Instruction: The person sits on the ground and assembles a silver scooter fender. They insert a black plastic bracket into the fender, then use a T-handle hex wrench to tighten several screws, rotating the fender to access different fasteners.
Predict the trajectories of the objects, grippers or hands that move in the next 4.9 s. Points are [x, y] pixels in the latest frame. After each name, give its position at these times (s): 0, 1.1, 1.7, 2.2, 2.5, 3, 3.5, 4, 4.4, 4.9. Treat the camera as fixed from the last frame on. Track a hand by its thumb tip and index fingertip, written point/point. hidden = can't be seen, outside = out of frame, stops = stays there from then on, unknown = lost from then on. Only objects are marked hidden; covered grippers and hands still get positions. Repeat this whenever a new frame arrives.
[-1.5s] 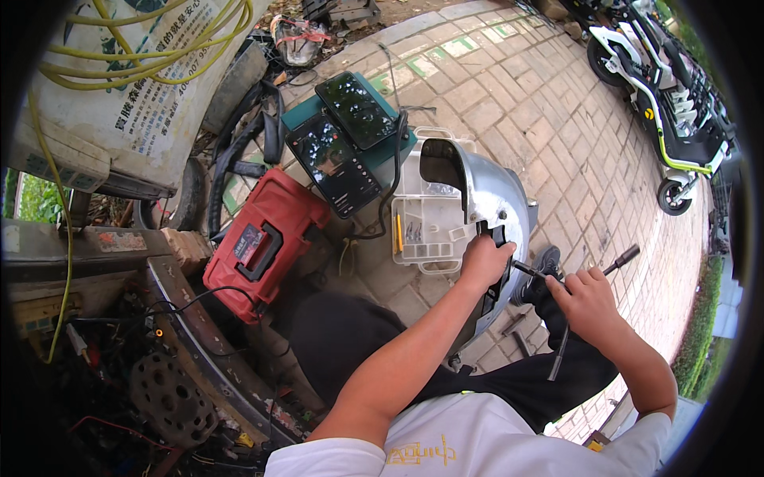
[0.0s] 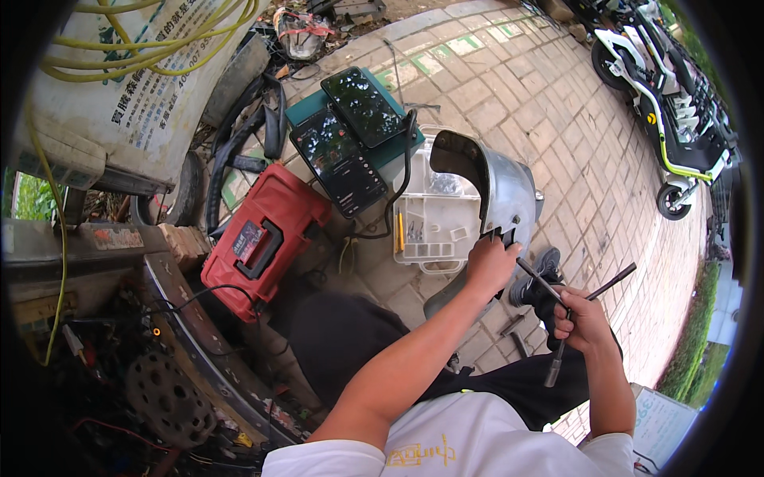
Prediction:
silver scooter fender with black bracket: [501, 209] [499, 246] [508, 231] [509, 235] [507, 239] [506, 241] [509, 218] [472, 214] stops
three-way socket wrench: [571, 306] [297, 80] [276, 92] [264, 116] [276, 113] [279, 120] [554, 86] [539, 232] [563, 301] hidden
left hand: [518, 246]/[498, 252] [530, 271]/[513, 272] [529, 272]/[513, 274] [530, 273]/[514, 275] [532, 267]/[518, 268] [528, 258]/[522, 254] [524, 265]/[505, 270] [497, 256]/[477, 262] [482, 248]/[473, 235] [475, 250]/[464, 238]
right hand: [566, 296]/[553, 289] [319, 126]/[320, 76] [353, 152]/[334, 93] [379, 174]/[337, 122] [371, 171]/[337, 118] [368, 175]/[327, 129] [523, 93]/[553, 38] [509, 255]/[522, 241] [445, 242]/[459, 229] [511, 252]/[514, 255]

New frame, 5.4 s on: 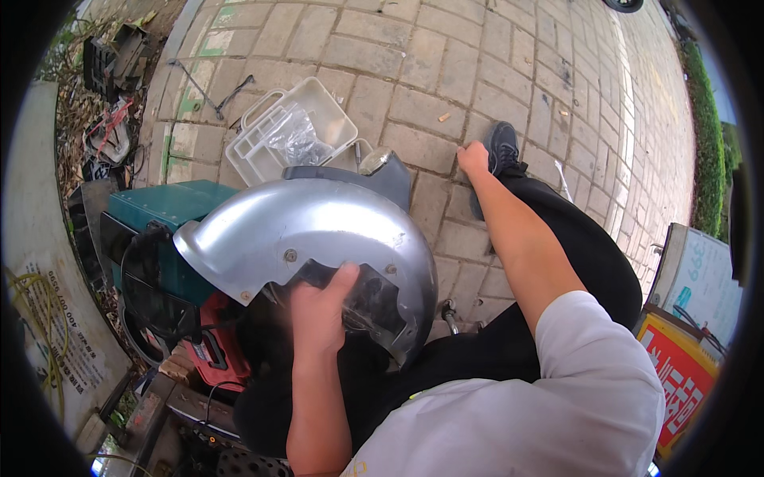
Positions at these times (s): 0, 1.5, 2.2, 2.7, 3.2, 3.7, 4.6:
silver scooter fender with black bracket: [322, 227] [357, 236] [280, 235] [275, 220] [278, 214] [282, 201] [301, 197]
small metal screw: [460, 149] [457, 349] [441, 344] [447, 327] [450, 332] [445, 322] [449, 323]
left hand: [350, 266]/[342, 248] [397, 353]/[372, 251] [392, 353]/[354, 257] [403, 347]/[365, 253] [415, 344]/[380, 246] [410, 333]/[371, 242] [419, 317]/[383, 235]
right hand: [457, 153]/[462, 151] [463, 355]/[462, 354] [452, 353]/[448, 350] [444, 335]/[472, 336] [448, 338]/[474, 341] [445, 330]/[471, 336] [459, 330]/[470, 325]

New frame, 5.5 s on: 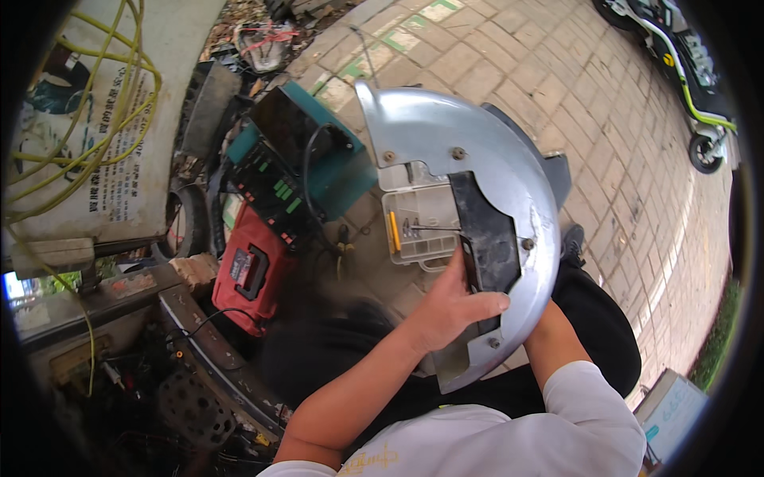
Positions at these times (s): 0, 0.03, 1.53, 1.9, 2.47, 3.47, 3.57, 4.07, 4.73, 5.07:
silver scooter fender with black bracket: [495, 173] [492, 168] [560, 260] [562, 257] [533, 181] [504, 149] [511, 143] [530, 121] [493, 144] [506, 163]
three-way socket wrench: hidden hidden [575, 272] [580, 266] [656, 350] [605, 385] [601, 390] [592, 395] [610, 358] [635, 347]
small metal screw: [493, 342] [493, 341] [513, 344] [525, 329] [513, 321] hidden hidden hidden hidden hidden
left hand: [507, 302]/[495, 231] [507, 300]/[492, 230] [523, 356]/[539, 275] [514, 361]/[541, 280] [508, 336]/[520, 270] [512, 322]/[520, 267] [512, 322]/[521, 268] [514, 310]/[517, 252] [517, 306]/[522, 244] [522, 311]/[531, 245]
right hand: [497, 254]/[505, 250] [496, 256]/[505, 252] [578, 276]/[546, 270] [580, 265]/[553, 260] [656, 344]/[661, 312] [590, 392]/[582, 371] [586, 392]/[577, 372] [577, 378]/[573, 362] [642, 323]/[589, 304] [666, 332]/[622, 301]

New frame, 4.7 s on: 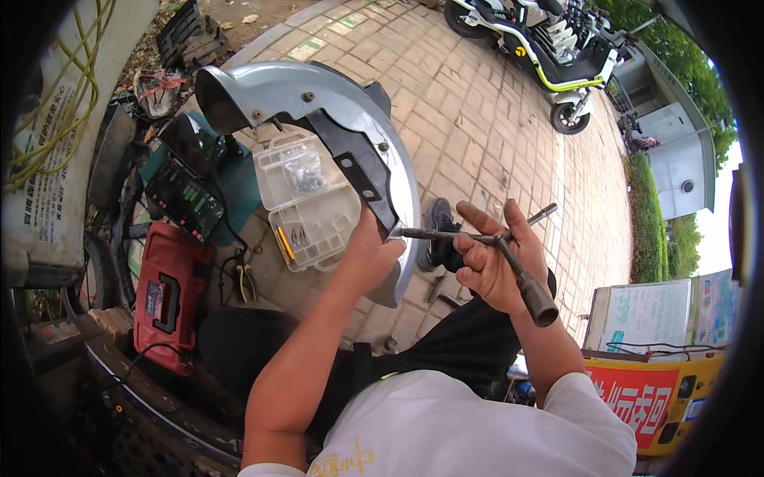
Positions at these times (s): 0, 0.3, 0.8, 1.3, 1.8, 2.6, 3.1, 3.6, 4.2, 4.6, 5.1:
silver scooter fender with black bracket: [346, 125] [358, 135] [377, 155] [360, 136] [368, 122] [393, 103] [382, 102] [409, 101] [422, 97] [443, 108] [423, 99]
three-way socket wrench: [499, 240] [512, 218] [510, 211] [501, 230] [496, 237] [509, 284] [505, 256] [485, 282] [483, 290] [474, 296] [475, 296]
left hand: [401, 240]/[388, 195] [407, 243]/[395, 193] [407, 245]/[408, 202] [403, 240]/[391, 199] [399, 244]/[393, 204] [400, 240]/[390, 206] [403, 242]/[394, 210] [396, 239]/[396, 204] [392, 237]/[396, 205] [394, 239]/[402, 203] [406, 231]/[404, 201]
right hand: [511, 205]/[454, 206] [535, 197]/[477, 188] [516, 203]/[498, 168] [501, 241]/[490, 221] [499, 220]/[458, 221] [495, 284]/[480, 262] [495, 273]/[477, 246] [478, 292]/[456, 264] [458, 282]/[442, 264] [462, 278]/[439, 273] [455, 300]/[451, 264]

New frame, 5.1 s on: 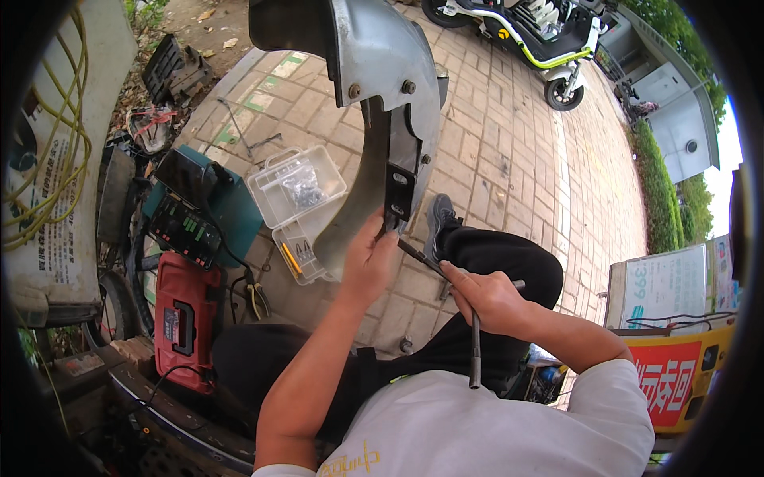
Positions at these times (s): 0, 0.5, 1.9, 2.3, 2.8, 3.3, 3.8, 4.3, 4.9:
silver scooter fender with black bracket: [394, 101] [343, 140] [344, 91] [342, 89] [340, 103] [341, 98] [343, 103] [330, 107] [350, 111]
three-way socket wrench: [473, 292] [468, 300] [472, 296] [490, 300] [497, 281] [497, 276] [506, 277] [509, 258] [488, 276]
left hand: [396, 235]/[391, 206] [371, 195]/[369, 191] [375, 188]/[369, 175] [377, 190]/[370, 175] [387, 207]/[378, 180] [388, 207]/[381, 175] [389, 213]/[382, 178] [383, 214]/[374, 173] [381, 211]/[365, 157]
right hand: [454, 298]/[444, 263] [462, 312]/[442, 271] [451, 277]/[460, 288] [459, 292]/[447, 276] [481, 298]/[455, 268] [473, 264]/[459, 270] [492, 291]/[463, 260] [492, 271]/[457, 250] [452, 279]/[437, 268]

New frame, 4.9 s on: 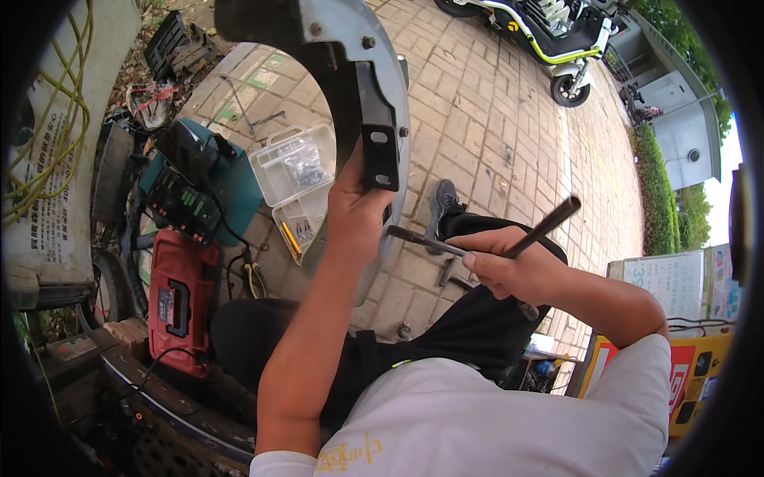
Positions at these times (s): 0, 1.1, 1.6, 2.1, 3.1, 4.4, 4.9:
silver scooter fender with black bracket: [364, 83] [404, 120] [383, 143] [385, 179] [360, 163] [389, 176] [448, 249]
three-way socket wrench: [499, 260] [467, 201] [470, 227] [447, 202] [401, 237] [503, 225] [292, 225]
left hand: [392, 188]/[378, 132] [417, 207]/[417, 166] [388, 213]/[401, 181] [424, 239]/[435, 218] [362, 198]/[355, 196] [367, 190]/[345, 169] [415, 218]/[409, 199]
right hand: [463, 261]/[447, 249] [462, 179]/[462, 172] [462, 196]/[454, 204] [426, 200]/[426, 205] [398, 233]/[399, 234] [515, 194]/[502, 222] [298, 254]/[282, 251]

